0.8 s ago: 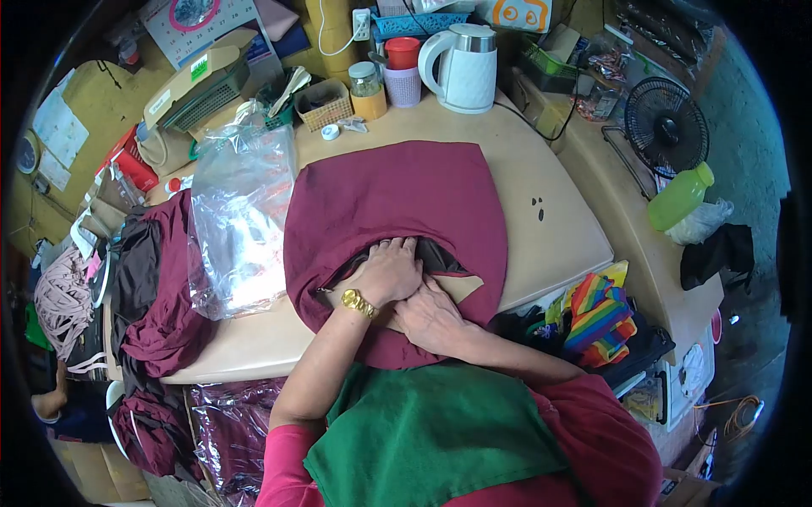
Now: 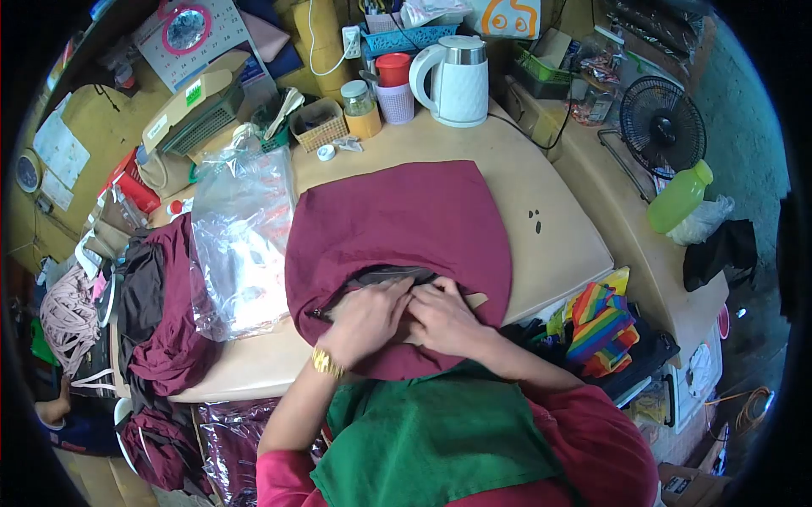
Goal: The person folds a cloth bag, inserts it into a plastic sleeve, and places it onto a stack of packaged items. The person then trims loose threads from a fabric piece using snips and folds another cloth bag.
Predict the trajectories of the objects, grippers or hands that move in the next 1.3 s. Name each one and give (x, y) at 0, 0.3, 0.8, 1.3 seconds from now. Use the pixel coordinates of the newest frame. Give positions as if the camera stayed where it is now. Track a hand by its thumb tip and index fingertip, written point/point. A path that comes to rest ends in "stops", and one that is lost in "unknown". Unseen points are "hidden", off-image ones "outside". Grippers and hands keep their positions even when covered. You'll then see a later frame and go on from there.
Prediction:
left hand: (403, 299)/(409, 282) (341, 328)/(333, 318) (371, 332)/(362, 334) (366, 346)/(355, 351)
right hand: (415, 328)/(405, 306) (438, 246)/(434, 234) (383, 327)/(387, 320) (421, 282)/(421, 286)

